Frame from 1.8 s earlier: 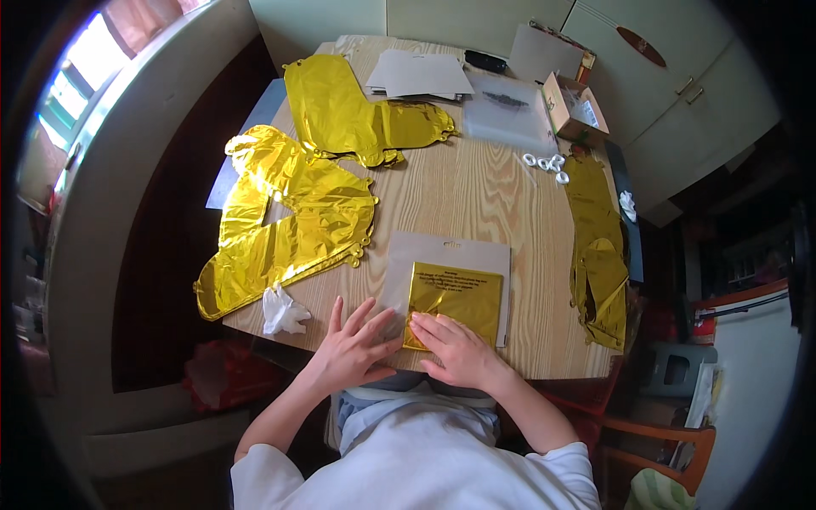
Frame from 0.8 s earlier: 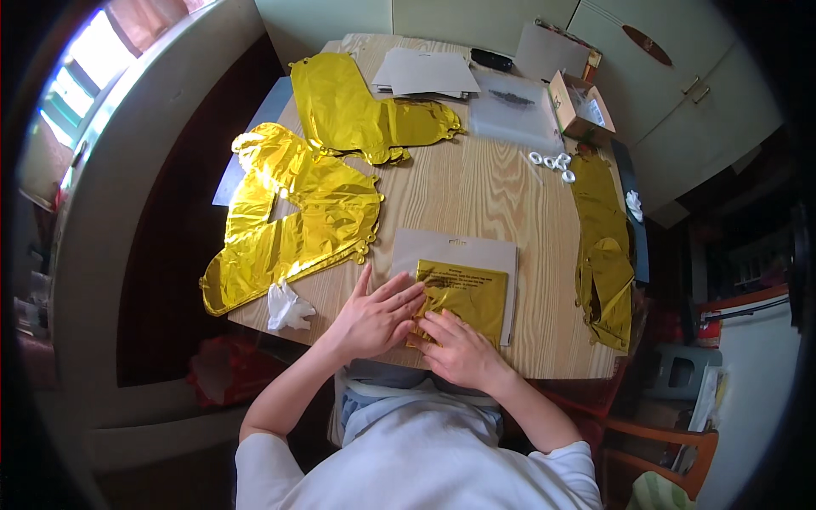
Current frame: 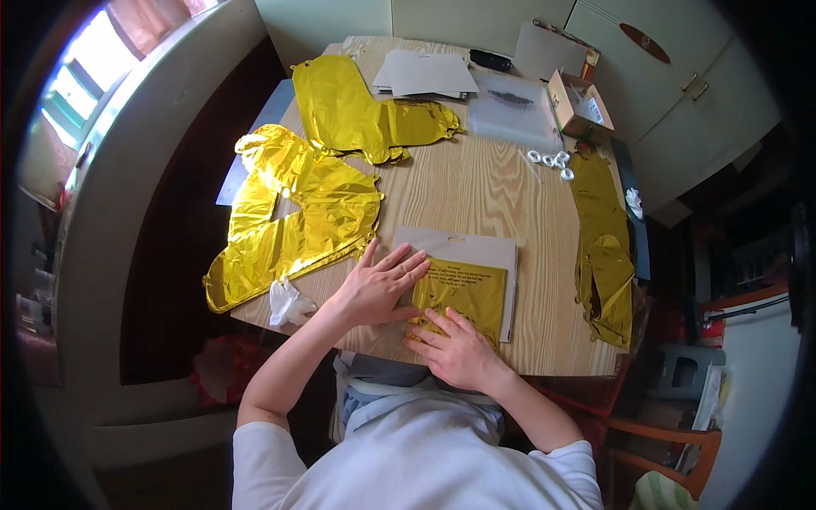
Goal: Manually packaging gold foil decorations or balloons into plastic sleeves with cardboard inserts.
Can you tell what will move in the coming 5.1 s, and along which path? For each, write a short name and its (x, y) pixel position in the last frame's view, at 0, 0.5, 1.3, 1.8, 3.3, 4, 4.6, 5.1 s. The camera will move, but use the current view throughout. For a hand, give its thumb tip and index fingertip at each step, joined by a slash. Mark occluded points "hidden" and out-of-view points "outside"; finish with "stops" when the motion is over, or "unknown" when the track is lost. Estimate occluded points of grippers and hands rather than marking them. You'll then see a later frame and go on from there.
clear sleeve with card insert and folded gold foil: (455, 292) (455, 292) (453, 291) (451, 291) (446, 287) (447, 285) (445, 282) (443, 279)
left hand: (416, 313)/(426, 259) (420, 321)/(426, 256) (419, 292)/(419, 245) (416, 290)/(418, 243) (410, 336)/(422, 319) (400, 332)/(407, 313) (389, 329)/(401, 304) (389, 326)/(395, 299)
right hand: (428, 362)/(408, 341) (429, 365)/(408, 344) (457, 347)/(453, 330) (458, 343)/(451, 328) (493, 339)/(486, 326) (489, 337)/(484, 327) (451, 330)/(446, 319) (446, 328)/(448, 328)

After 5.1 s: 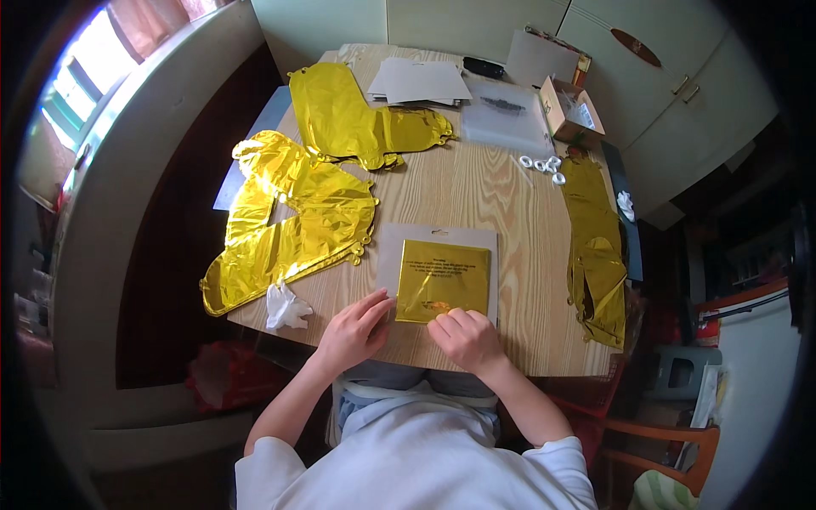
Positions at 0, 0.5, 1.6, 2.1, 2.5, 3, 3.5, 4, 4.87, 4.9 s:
thin clear plastic straw: (522, 170) (522, 170) (522, 170) (522, 170) (522, 170) (522, 170) (522, 170) (515, 216) (489, 335) (489, 332)
left hand: (384, 329)/(390, 302) (395, 336)/(402, 314) (411, 349)/(415, 320) (419, 349)/(418, 311) (446, 304)/(445, 261) (445, 299)/(422, 240) (439, 302)/(433, 256) (438, 323)/(445, 302) (440, 311)/(438, 304) (440, 311)/(438, 304)
right hand: (440, 330)/(443, 330) (440, 328)/(441, 326) (456, 341)/(449, 319) (453, 341)/(448, 321) (454, 340)/(449, 323) (454, 342)/(448, 324) (537, 187)/(541, 180) (528, 204)/(535, 206) (495, 353)/(500, 357) (493, 353)/(498, 358)

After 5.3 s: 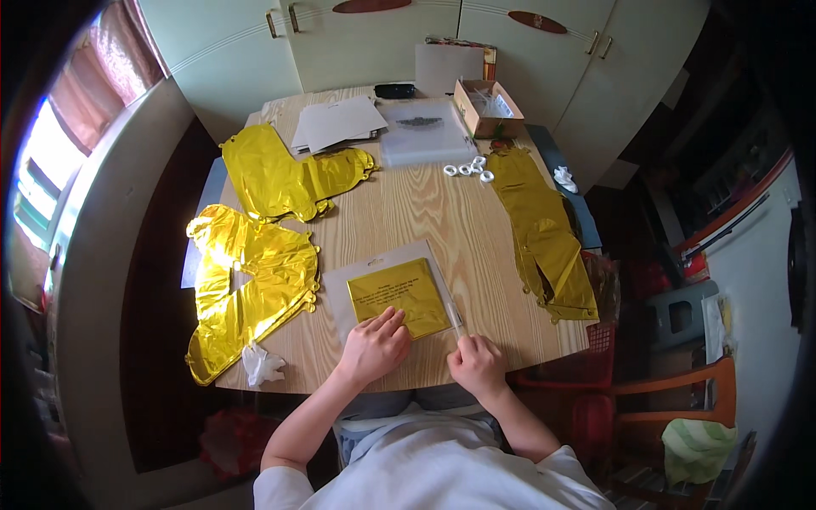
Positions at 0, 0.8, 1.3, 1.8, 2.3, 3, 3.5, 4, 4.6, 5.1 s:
clear sleeve with card insert and folded gold foil: (391, 296) (387, 295) (385, 294) (384, 291) (386, 288) (392, 275) (393, 269) (394, 280) (391, 283) (387, 287)
thin clear plastic straw: (451, 315) (437, 287) (436, 286) (432, 284) (436, 280) hidden hidden hidden hidden hidden
small white ribbon coil: (486, 176) (486, 176) (486, 176) (486, 176) (486, 176) (488, 183) (403, 304) hidden hidden hidden
left hand: (405, 338)/(400, 331) (403, 340)/(395, 330) (400, 342)/(406, 316) (396, 341)/(403, 316) (387, 325)/(389, 302) (373, 293)/(371, 285) (376, 286)/(372, 282) (380, 304)/(378, 290) (379, 322)/(382, 296) (406, 316)/(397, 280)
right hand: (460, 348)/(464, 349) (454, 327)/(445, 307) (447, 321)/(443, 306) (432, 319)/(426, 310) (431, 310)/(433, 309) (489, 182)/(492, 183) (411, 316)/(417, 317) (398, 354)/(398, 328) (380, 364)/(393, 322) (437, 305)/(434, 295)

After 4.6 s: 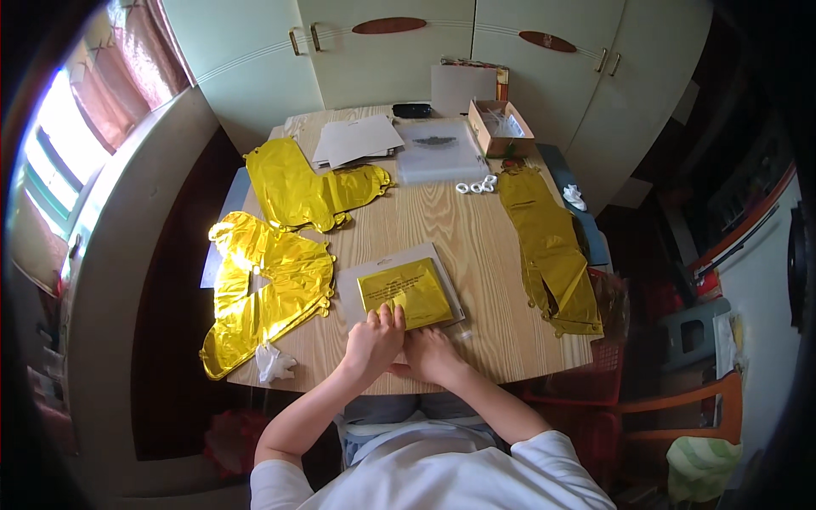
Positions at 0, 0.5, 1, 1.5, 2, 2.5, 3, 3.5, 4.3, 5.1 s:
clear sleeve with card insert and folded gold foil: (402, 293) (398, 297) (396, 297) (406, 305) (407, 305) (405, 302) (415, 315) (419, 316) (413, 315) (426, 329)
left hand: (389, 330)/(392, 306) (414, 326)/(408, 291) (427, 336)/(416, 290) unknown
right hand: (387, 370)/(402, 332) (445, 316)/(442, 306) (443, 308)/(444, 298) (449, 316)/(452, 301) (440, 312)/(448, 290) (447, 348)/(438, 321) (403, 398)/(396, 382) (389, 390)/(389, 383) (397, 391)/(399, 384) (597, 338)/(591, 342)

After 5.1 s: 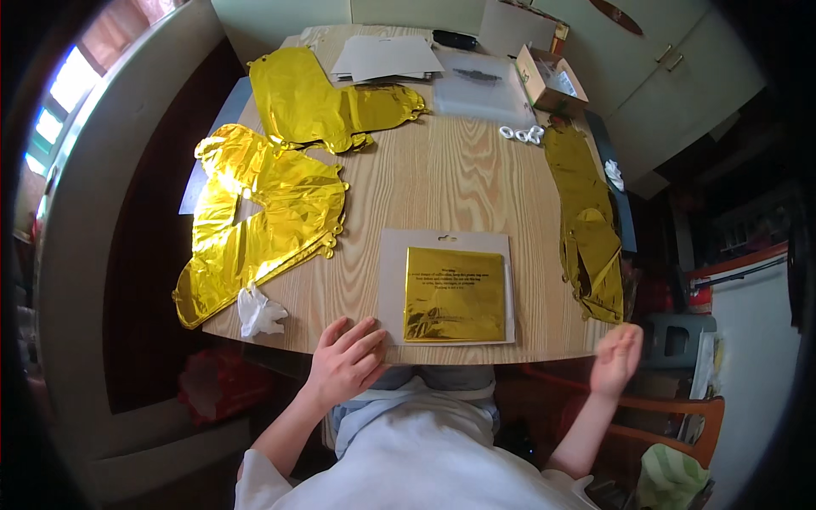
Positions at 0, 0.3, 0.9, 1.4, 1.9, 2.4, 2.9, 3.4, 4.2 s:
left hand: (382, 364)/(381, 350) (380, 362)/(380, 351) (378, 361)/(384, 355) (375, 351)/(373, 355) (374, 344)/(375, 352) (421, 373)/(436, 349) (418, 383)/(404, 332) (374, 296)/(364, 258) (381, 294)/(375, 262)
right hand: (630, 336)/(621, 337) (516, 383)/(539, 345) (500, 368)/(507, 347) (496, 350)/(508, 356) (496, 347)/(505, 354) (487, 348)/(484, 339) (499, 349)/(497, 344) (512, 322)/(513, 298) (506, 302)/(517, 286)

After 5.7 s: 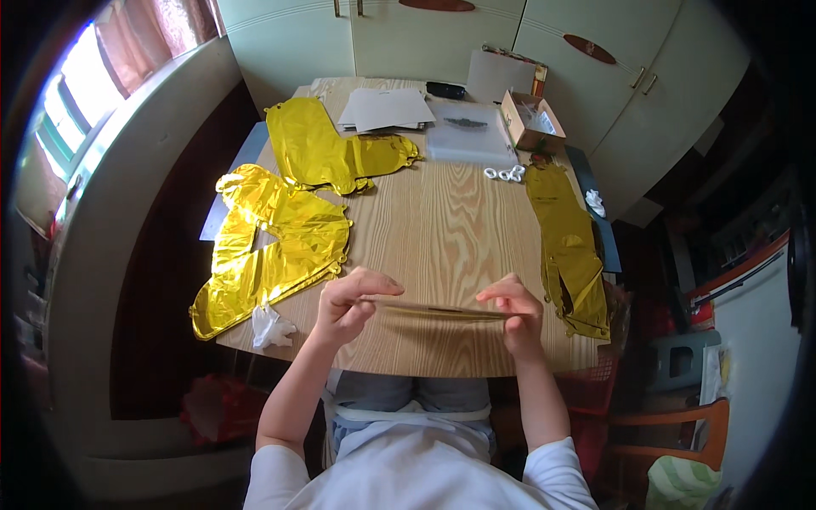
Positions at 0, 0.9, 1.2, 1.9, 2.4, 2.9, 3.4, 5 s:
clear sleeve with card insert and folded gold foil: (436, 311) (426, 314) (423, 326) (424, 329) (428, 350) (477, 389) (637, 379) hidden
left hand: (382, 304)/(392, 289) (386, 282)/(372, 253) (429, 330)/(427, 291) (430, 346)/(399, 301) (360, 390)/(349, 380) (403, 396)/(405, 393) (484, 409)/(503, 403) (438, 419)/(449, 409)
right hand: (496, 320)/(483, 294) (462, 292)/(476, 276) (455, 316)/(457, 295) (452, 329)/(457, 298) (456, 357)/(463, 328) (530, 402)/(518, 364) (654, 394)/(657, 386) (532, 378)/(530, 390)

